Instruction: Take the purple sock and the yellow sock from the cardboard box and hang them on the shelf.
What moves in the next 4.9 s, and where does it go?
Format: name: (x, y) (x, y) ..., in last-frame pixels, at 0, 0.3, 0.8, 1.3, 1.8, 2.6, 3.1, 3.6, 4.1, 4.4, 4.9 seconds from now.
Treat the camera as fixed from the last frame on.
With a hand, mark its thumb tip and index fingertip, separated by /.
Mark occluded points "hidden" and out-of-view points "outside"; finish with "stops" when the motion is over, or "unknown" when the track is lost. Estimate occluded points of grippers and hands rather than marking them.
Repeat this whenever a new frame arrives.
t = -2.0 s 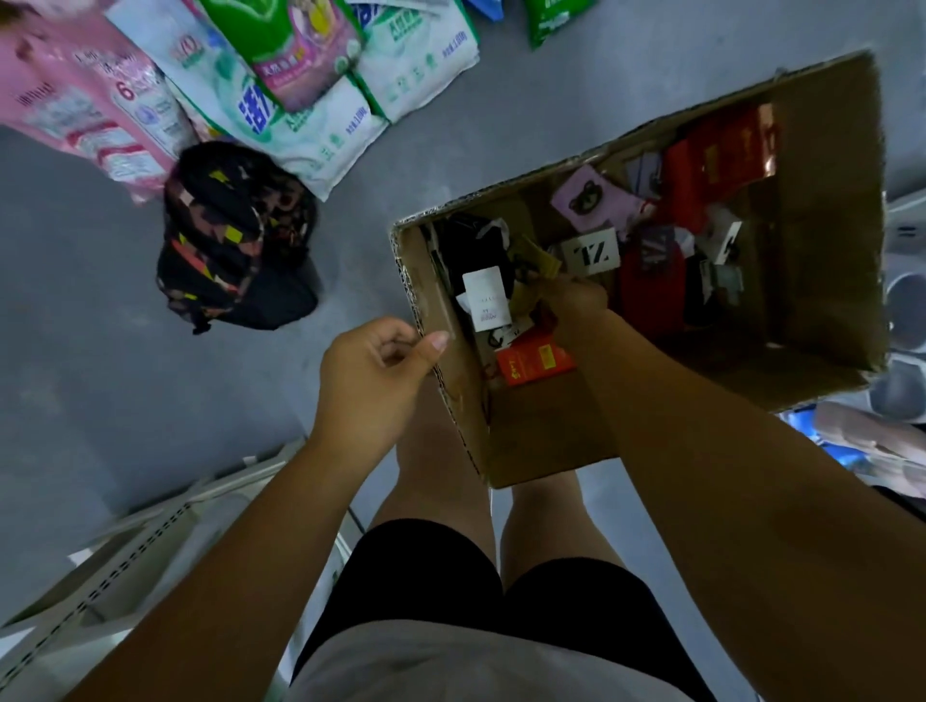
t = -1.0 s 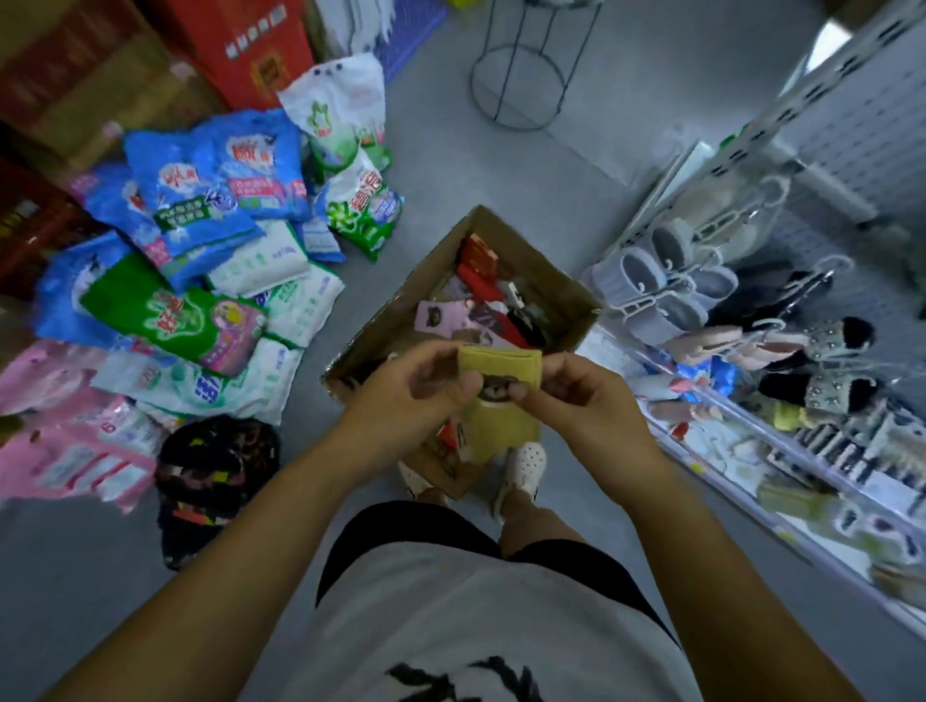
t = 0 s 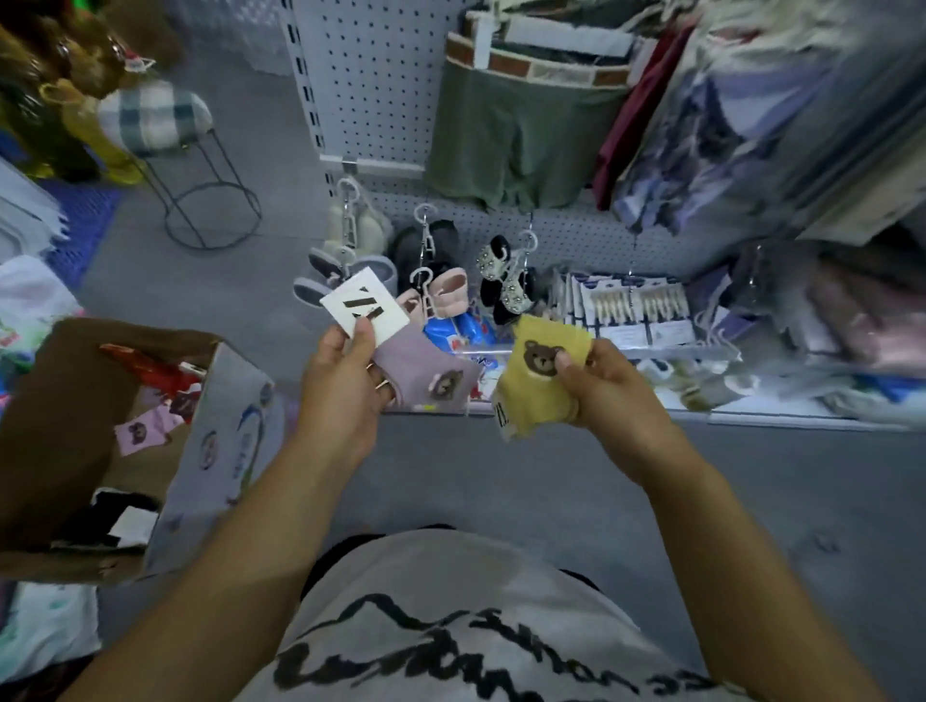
yellow bear sock: (538, 376) (672, 349) (705, 331) (771, 281) outside outside outside outside outside outside outside
purple bear sock: (409, 355) (513, 391) (636, 317) (759, 248) outside outside outside outside outside outside outside
left hand: (368, 325)/(379, 310) (497, 361)/(507, 366) (659, 287)/(649, 292) (783, 208)/(789, 231) outside outside outside outside outside outside outside
right hand: (556, 350)/(549, 345) (707, 349)/(682, 331) (759, 353)/(778, 368) (794, 268)/(786, 273) outside outside outside outside outside outside outside

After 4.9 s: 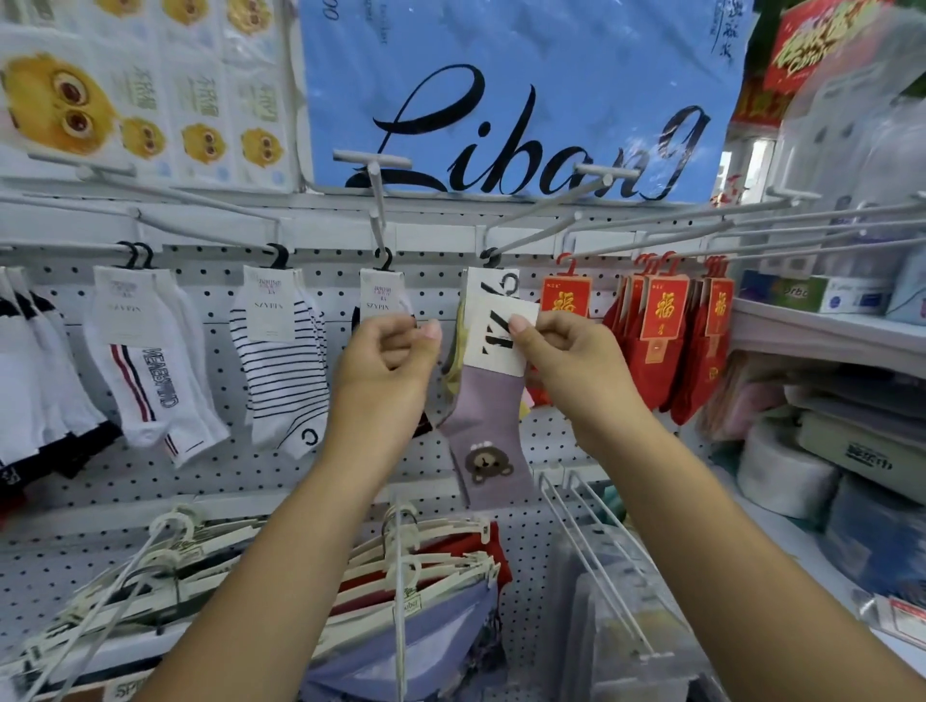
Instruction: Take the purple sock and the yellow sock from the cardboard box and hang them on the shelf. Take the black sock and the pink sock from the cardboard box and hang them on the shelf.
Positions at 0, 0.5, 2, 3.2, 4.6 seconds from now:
purple bear sock: (489, 405) (498, 364) hidden hidden hidden
left hand: (432, 319)/(423, 317) (424, 293)/(396, 241) outside unknown
right hand: (516, 323)/(509, 336) (505, 283)/(504, 251) outside unknown

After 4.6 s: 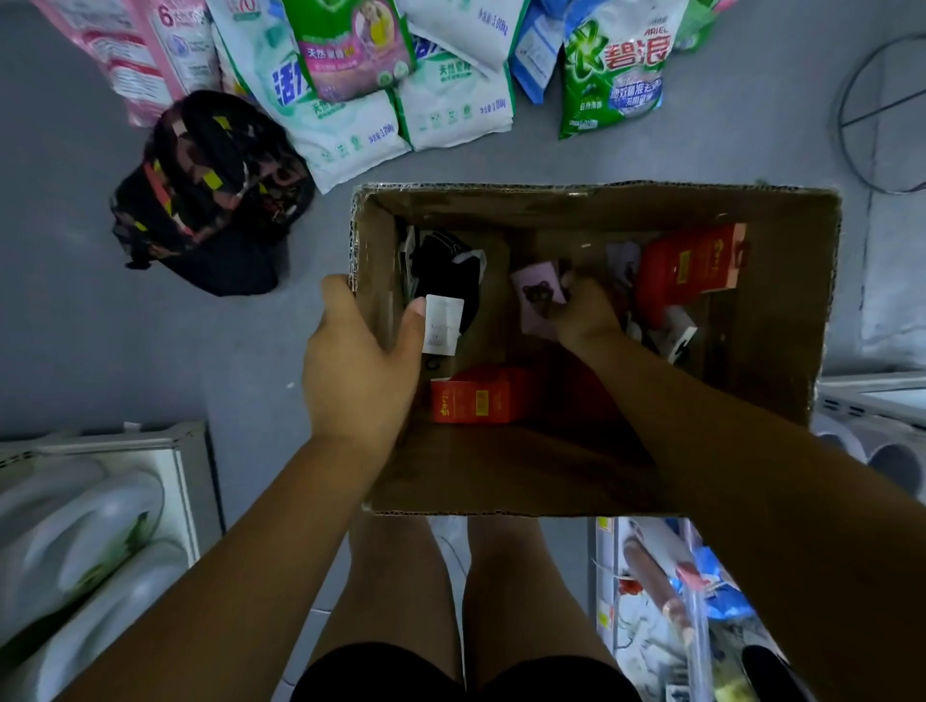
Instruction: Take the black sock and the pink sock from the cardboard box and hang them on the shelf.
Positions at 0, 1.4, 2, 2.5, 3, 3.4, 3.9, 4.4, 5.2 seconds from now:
pink bear sock: (540, 298) (745, 587) hidden hidden hidden hidden hidden hidden hidden
black sock with white tag: (443, 285) (524, 304) (492, 319) (562, 326) (574, 500) (585, 517) (573, 516) (549, 535) (584, 323)
left hand: (417, 296)/(369, 292) (597, 438)/(619, 496) unknown
right hand: (536, 301)/(548, 301) (733, 506)/(705, 485) unknown

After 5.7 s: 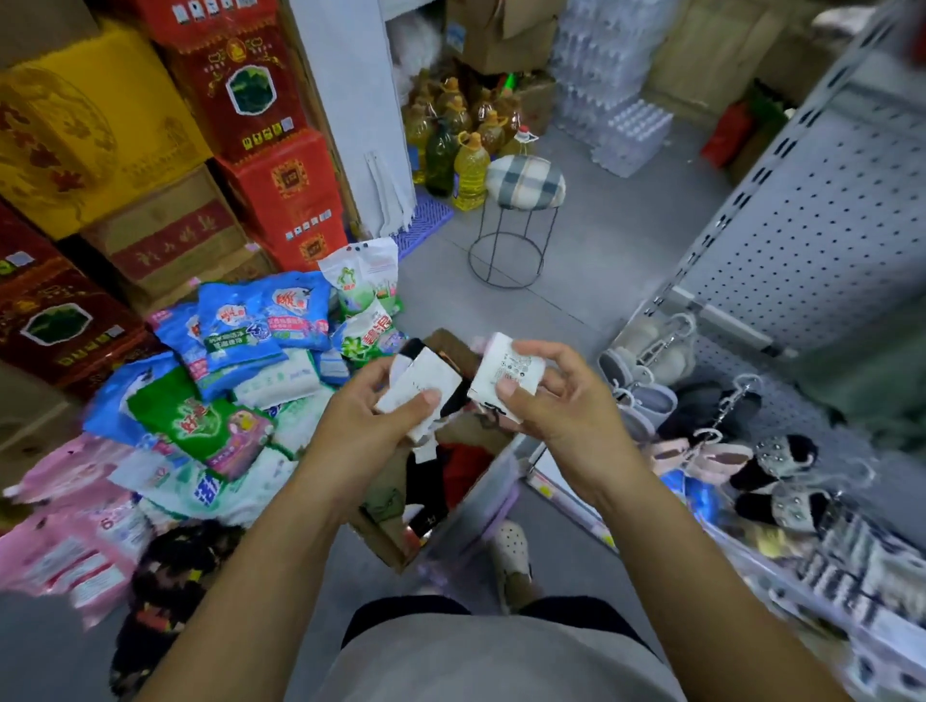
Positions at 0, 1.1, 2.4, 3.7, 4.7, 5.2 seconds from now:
pink bear sock: (506, 376) outside hidden hidden hidden hidden
black sock with white tag: (425, 388) outside hidden hidden hidden hidden
left hand: (434, 393)/(429, 368) outside unknown
right hand: (500, 387)/(511, 354) outside unknown

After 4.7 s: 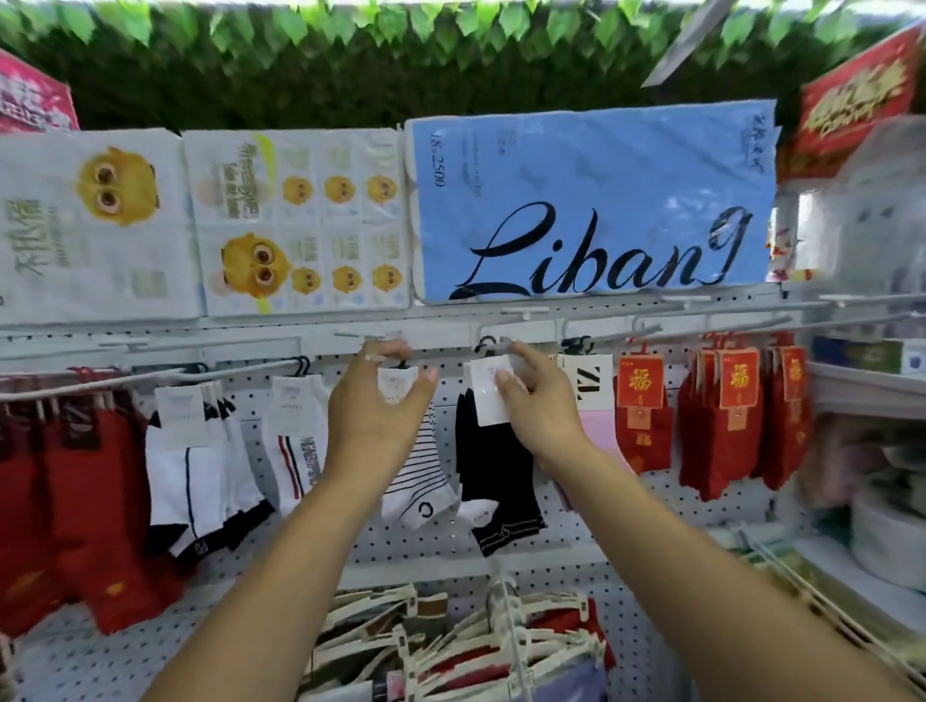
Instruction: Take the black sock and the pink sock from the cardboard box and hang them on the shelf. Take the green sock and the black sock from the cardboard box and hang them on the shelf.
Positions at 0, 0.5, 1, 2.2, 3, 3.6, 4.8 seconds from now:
black sock with white tag: (496, 456) (490, 449) (488, 428) stops
left hand: (431, 365)/(414, 352) (424, 390)/(406, 346) (387, 591)/(351, 507) unknown
right hand: (499, 373)/(497, 341) (493, 392)/(493, 350) (504, 576)/(514, 508) unknown

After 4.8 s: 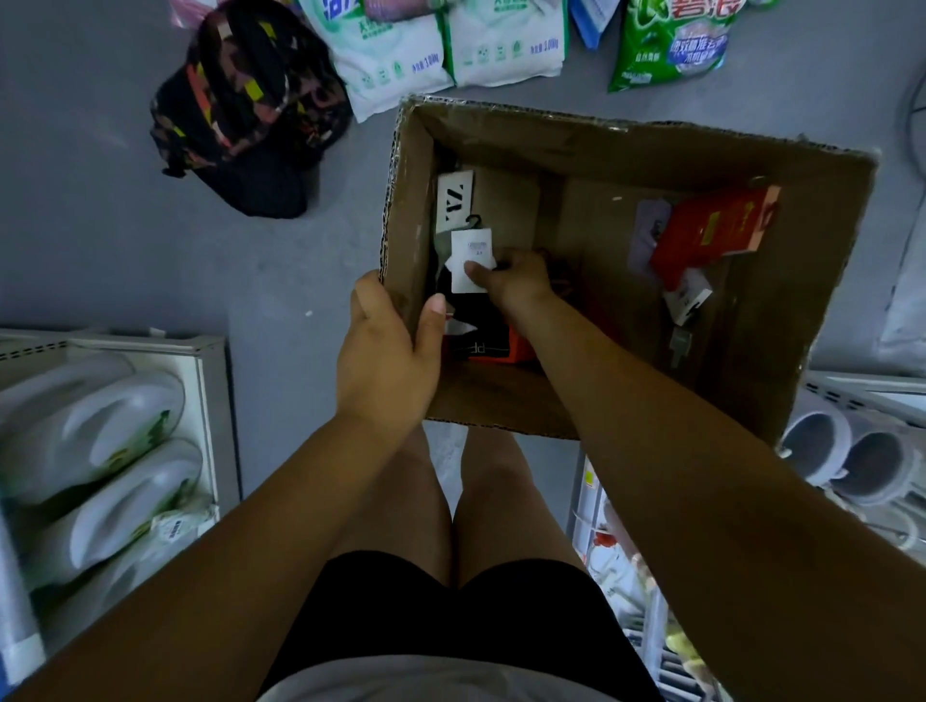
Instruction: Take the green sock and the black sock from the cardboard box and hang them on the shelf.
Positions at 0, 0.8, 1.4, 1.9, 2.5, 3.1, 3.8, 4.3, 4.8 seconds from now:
black sock with white tag: (473, 294) (748, 700) outside outside outside hidden hidden hidden hidden
green bear sock: (450, 229) (600, 285) (665, 475) outside outside outside hidden hidden hidden
left hand: (434, 294)/(394, 279) (823, 423)/(801, 436) outside outside outside unknown
right hand: (471, 267)/(483, 260) outside/(826, 678) outside outside outside unknown

